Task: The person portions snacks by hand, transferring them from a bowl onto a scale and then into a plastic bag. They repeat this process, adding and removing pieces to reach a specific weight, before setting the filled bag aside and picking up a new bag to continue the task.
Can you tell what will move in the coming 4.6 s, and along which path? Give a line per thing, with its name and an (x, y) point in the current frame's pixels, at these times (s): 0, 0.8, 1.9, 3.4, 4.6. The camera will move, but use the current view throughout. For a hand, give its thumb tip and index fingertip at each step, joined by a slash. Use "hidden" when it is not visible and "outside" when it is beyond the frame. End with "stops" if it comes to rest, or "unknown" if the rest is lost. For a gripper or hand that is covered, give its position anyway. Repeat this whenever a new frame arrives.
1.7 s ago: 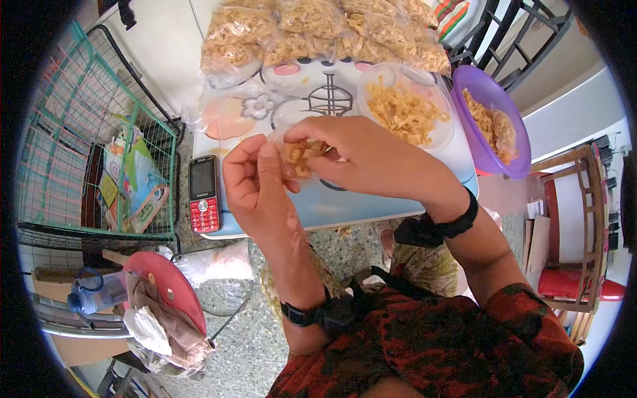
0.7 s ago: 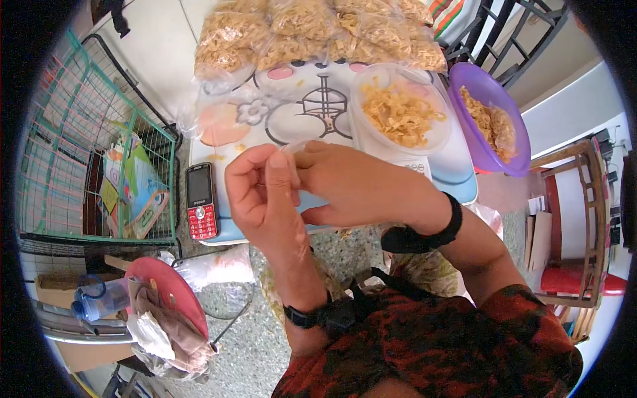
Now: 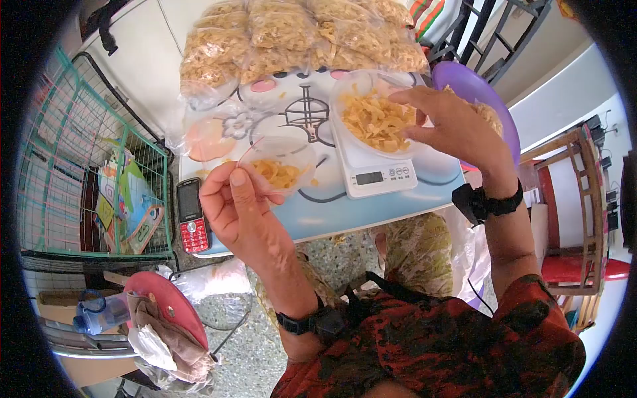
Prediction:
small clear zip bag: (279, 167) (286, 163) (285, 162) (269, 174) (264, 179)
handful of yellow snack strips: hidden hidden (392, 108) (268, 169) hidden
left hand: (234, 172)/(231, 168) (248, 167)/(241, 158) (250, 166)/(243, 158) (244, 164)/(242, 158) (228, 176)/(224, 167)
right hand: (411, 133)/(400, 102) (395, 104)/(400, 101) (402, 114)/(398, 100) (283, 172)/(281, 163) (290, 178)/(282, 171)

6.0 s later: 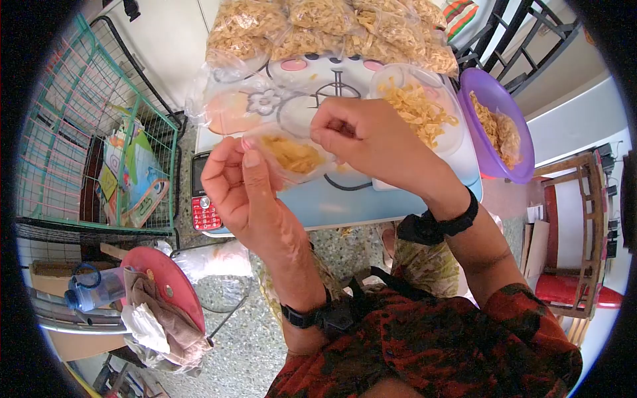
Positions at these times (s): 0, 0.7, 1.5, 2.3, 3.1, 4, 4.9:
small clear zip bag: (288, 155) (290, 125) (305, 134) (330, 140) (326, 133) (308, 150) (301, 150)
handful of yellow snack strips: hidden hidden hidden (409, 105) (454, 81) (306, 139) (300, 144)
left hand: (251, 155)/(230, 142) (272, 146)/(269, 148) (274, 148)/(275, 136) (303, 137)/(281, 116) (297, 135)/(273, 119) (289, 143)/(265, 127) (280, 145)/(262, 134)
right hand: (321, 137)/(321, 124) (312, 154)/(319, 171) (324, 179)/(307, 162) (416, 117)/(411, 94) (465, 78)/(460, 79) (326, 142)/(319, 128) (325, 170)/(313, 166)

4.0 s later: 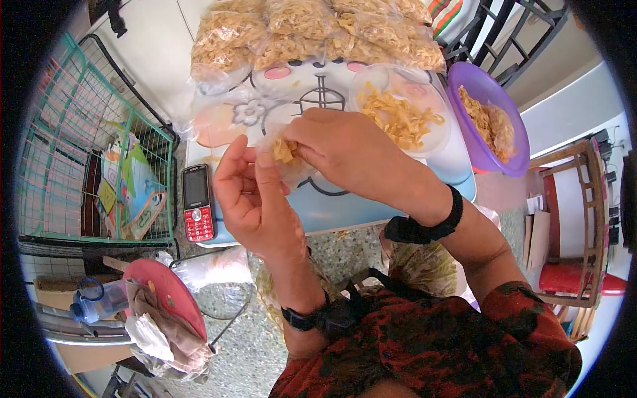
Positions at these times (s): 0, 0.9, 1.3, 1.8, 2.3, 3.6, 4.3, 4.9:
small clear zip bag: (285, 161) (278, 162) (277, 164) (272, 156) (290, 163) (306, 151) (289, 164) (282, 165)
handful of yellow snack strips: hidden hidden hidden hidden hidden (438, 67) (291, 157) (287, 168)
left hand: (265, 156)/(242, 141) (257, 159)/(240, 149) (244, 163)/(231, 152) (251, 163)/(239, 153) (247, 166)/(235, 155) (265, 157)/(250, 145) (266, 155)/(249, 143) (260, 153)/(245, 144)
right hand: (303, 151)/(296, 138) (303, 179)/(292, 176) (323, 170)/(302, 156) (304, 198)/(285, 183) (366, 158)/(348, 136) (445, 67)/(431, 55) (315, 170)/(305, 154) (308, 176)/(297, 156)

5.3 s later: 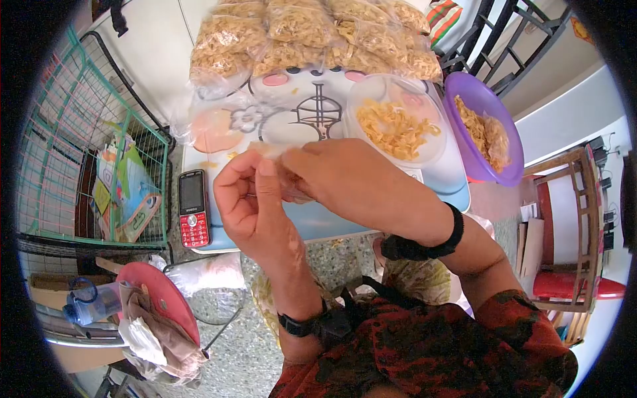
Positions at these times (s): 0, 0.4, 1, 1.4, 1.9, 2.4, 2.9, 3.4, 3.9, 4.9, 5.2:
small clear zip bag: (285, 173) (282, 176) (294, 169) (301, 166) (303, 164) (302, 164) (304, 164) (306, 163) (308, 160) (285, 174) (287, 180)
handful of yellow snack strips: hidden hidden hidden hidden hidden hidden (382, 115) (426, 87) (363, 111) (291, 165) (292, 181)
left hand: (266, 163)/(252, 158) (260, 166)/(247, 159) (252, 168)/(238, 159) (256, 166)/(243, 157) (257, 164)/(246, 155) (259, 164)/(245, 155) (261, 163)/(248, 156) (264, 162)/(252, 153) (271, 158)/(259, 149) (260, 161)/(250, 155) (260, 159)/(249, 153)
right hand: (298, 185)/(304, 174) (306, 191)/(306, 186) (351, 169)/(331, 157) (414, 149)/(411, 130) (425, 111)/(425, 102) (415, 121)/(407, 93) (386, 123)/(391, 109) (436, 79)/(424, 72) (377, 128)/(365, 103) (300, 177)/(294, 144) (311, 183)/(301, 170)

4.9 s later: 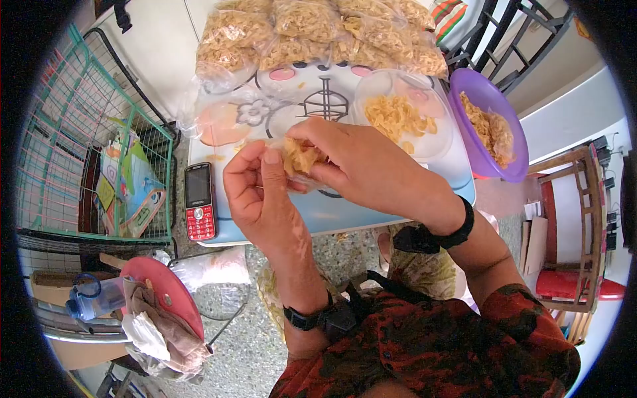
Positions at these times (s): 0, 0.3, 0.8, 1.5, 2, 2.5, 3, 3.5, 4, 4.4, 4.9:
small clear zip bag: (295, 165) (297, 171) (297, 163) (292, 167) (289, 169) (289, 159) (310, 155) (311, 154) (305, 155) (310, 155) (314, 152)
handful of yellow snack strips: (301, 156) (301, 172) (303, 161) (293, 162) hidden hidden hidden hidden hidden hidden hidden
left hand: (269, 152)/(259, 146) (270, 149)/(258, 145) (269, 154)/(260, 146) (269, 154)/(259, 150) (268, 154)/(257, 150) (244, 159)/(237, 157) (272, 158)/(259, 149) (272, 153)/(261, 147) (264, 155)/(255, 151) (271, 154)/(262, 150) (278, 149)/(266, 145)
right hand: (310, 168)/(304, 136) (320, 174)/(310, 162) (318, 171)/(318, 143) (306, 163)/(307, 158) (322, 214)/(307, 185) (334, 184)/(314, 163) (422, 133)/(423, 119) (401, 123)/(396, 102) (409, 108)/(404, 93) (422, 100)/(416, 94) (406, 124)/(400, 111)

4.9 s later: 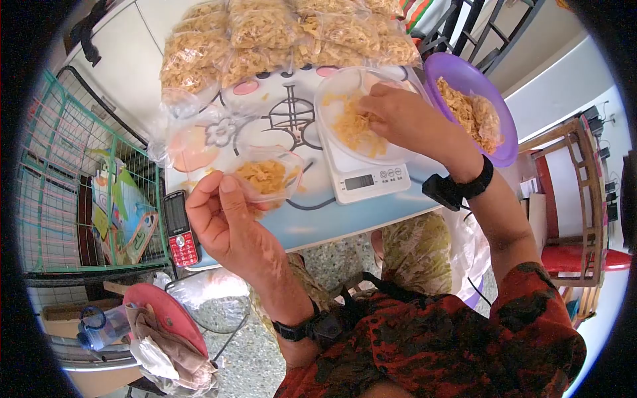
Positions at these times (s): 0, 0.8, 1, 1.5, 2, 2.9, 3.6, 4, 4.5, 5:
small clear zip bag: (266, 176) (265, 178) (255, 184) (235, 196) (241, 191) (244, 195) (245, 200) (237, 188) (267, 178) (270, 176)
handful of yellow snack strips: (364, 117) (363, 83) (267, 144) (238, 180) (241, 182) hidden hidden hidden hidden hidden
handful of yellow snack strips: hidden hidden hidden hidden hidden hidden hidden hidden (354, 130) (375, 113)
left hand: (228, 181)/(218, 177) (226, 183)/(218, 178) (217, 185)/(210, 179) (203, 192)/(197, 186) (209, 190)/(203, 183) (211, 188)/(205, 183) (217, 189)/(207, 188) (203, 196)/(199, 193) (230, 182)/(220, 177) (229, 178)/(223, 177)
right hand: (374, 124)/(366, 111) (376, 74)/(360, 63) (265, 157)/(256, 143) (239, 190)/(247, 168) (257, 186)/(263, 172) (256, 172)/(263, 160) (277, 217)/(259, 207) (276, 220)/(249, 202) (366, 144)/(348, 125) (375, 113)/(372, 105)

